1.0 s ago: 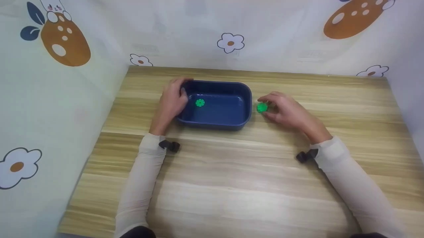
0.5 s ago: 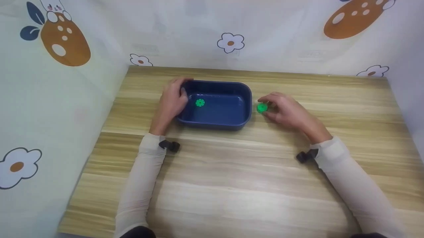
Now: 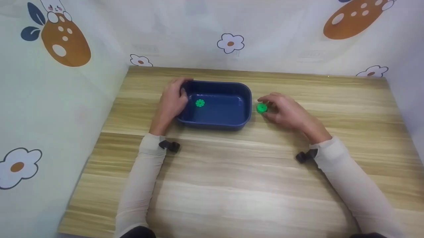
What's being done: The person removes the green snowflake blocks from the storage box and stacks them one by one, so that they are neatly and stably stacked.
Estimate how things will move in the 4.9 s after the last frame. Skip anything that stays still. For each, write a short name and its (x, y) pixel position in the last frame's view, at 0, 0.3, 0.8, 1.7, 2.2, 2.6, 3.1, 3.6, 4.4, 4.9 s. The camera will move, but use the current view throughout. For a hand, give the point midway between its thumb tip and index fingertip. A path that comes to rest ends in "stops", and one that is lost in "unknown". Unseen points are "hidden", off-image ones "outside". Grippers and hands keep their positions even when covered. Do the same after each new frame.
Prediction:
green snowflake block: (200, 103) (200, 103) (200, 103) (200, 103) (200, 103) (201, 106) (207, 112) (211, 108) (236, 100) (256, 100)
right hand: (259, 110) (256, 105) (241, 97) (206, 103) (198, 109) (199, 110) (204, 116) (207, 112) (231, 103) (253, 103)

